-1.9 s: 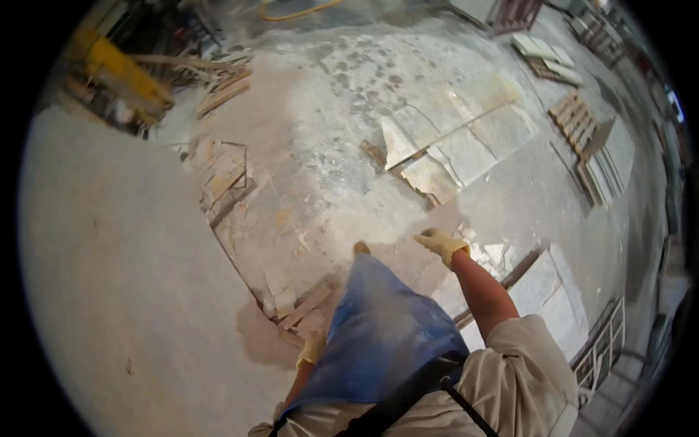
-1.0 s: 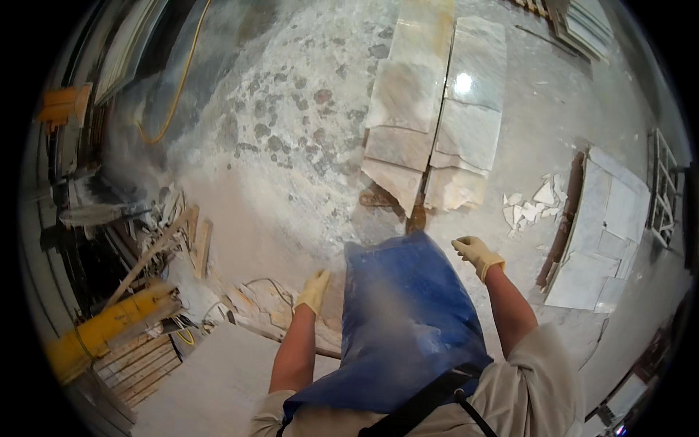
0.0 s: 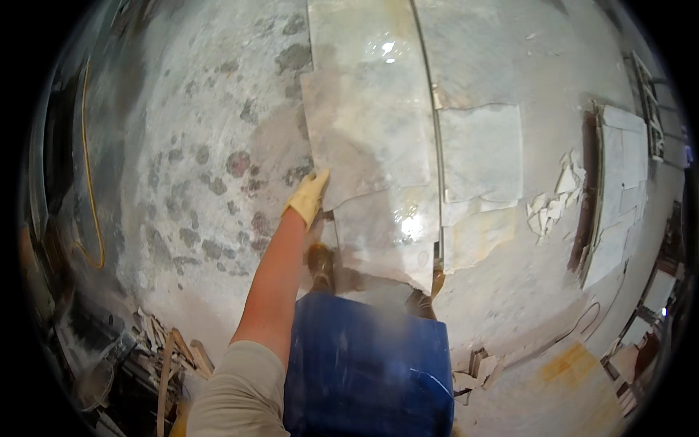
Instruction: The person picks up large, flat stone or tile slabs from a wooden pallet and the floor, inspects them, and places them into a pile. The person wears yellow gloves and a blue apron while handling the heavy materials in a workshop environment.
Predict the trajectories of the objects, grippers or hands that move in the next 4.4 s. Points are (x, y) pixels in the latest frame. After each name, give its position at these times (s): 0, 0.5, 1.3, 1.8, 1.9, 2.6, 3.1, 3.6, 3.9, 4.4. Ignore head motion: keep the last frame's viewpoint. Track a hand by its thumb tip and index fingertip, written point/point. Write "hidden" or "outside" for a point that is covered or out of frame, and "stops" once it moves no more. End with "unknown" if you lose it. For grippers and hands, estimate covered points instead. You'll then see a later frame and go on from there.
large broken marble slab: (367, 133) (370, 139) (401, 310) (495, 221) (495, 210) (486, 185) (486, 167) (486, 167) (486, 167) hidden
left hand: (327, 171)/(323, 176) (358, 186)/(356, 193) (401, 377)/(398, 360) (459, 260)/(463, 261) (463, 244)/(467, 247) (460, 224)/(448, 235) (380, 301)/(372, 307) (306, 366)/(312, 366) (196, 374)/(214, 365) (158, 354)/(173, 348)
right hand: (442, 409)/(441, 411) (471, 335)/(463, 334) (445, 308)/(434, 312) (537, 234)/(532, 244) (538, 219)/(534, 229) (522, 194)/(529, 195) (501, 281)/(508, 277) (498, 356)/(503, 346) (450, 336)/(472, 315) (286, 270)/(330, 243)

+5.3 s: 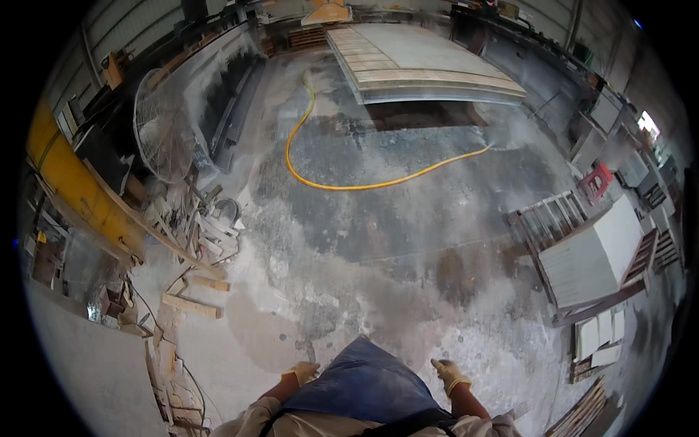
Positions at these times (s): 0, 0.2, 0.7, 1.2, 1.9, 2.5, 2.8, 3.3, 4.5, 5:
left hand: (320, 370)/(318, 369) (322, 289)/(322, 291) (302, 241)/(303, 253) (297, 198)/(295, 202) (290, 118)/(289, 126) (287, 103)/(285, 108) (285, 83)/(285, 89) (293, 72)/(293, 76) (301, 55)/(300, 59) (309, 50)/(308, 54)
right hand: (434, 363)/(440, 363) (430, 348)/(435, 357) (397, 209)/(405, 215) (360, 147)/(369, 155) (351, 127)/(357, 136) (321, 75)/(327, 80) (325, 70)/(330, 75) (332, 52)/(336, 55) (354, 38)/(361, 38) (358, 40)/(363, 40)

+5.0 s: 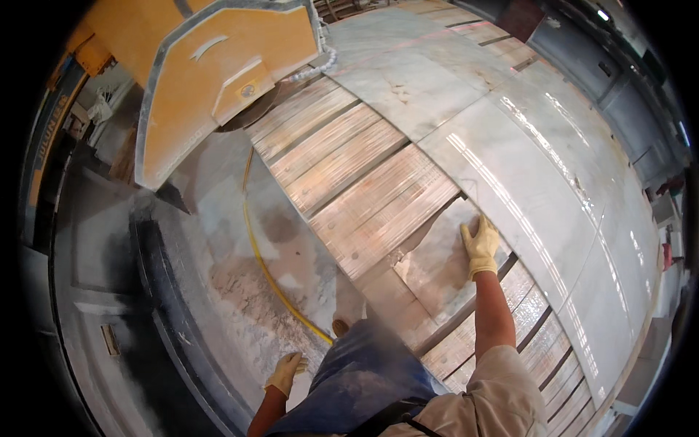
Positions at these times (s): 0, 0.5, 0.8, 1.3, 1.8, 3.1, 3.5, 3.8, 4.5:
small gray marble offcut: (446, 260) (423, 282) (397, 294) (395, 300) (411, 321) outside outside outside outside
left hand: (300, 354)/(302, 354) (355, 330)/(362, 333) (354, 302)/(363, 305) (346, 304)/(349, 307) (359, 311)/(369, 307) outside/(452, 430) outside outside outside
right hand: (465, 227)/(483, 216) (454, 259)/(474, 252) (435, 284)/(454, 279) (434, 292)/(436, 284) (445, 336)/(446, 331) outside outside outside outside

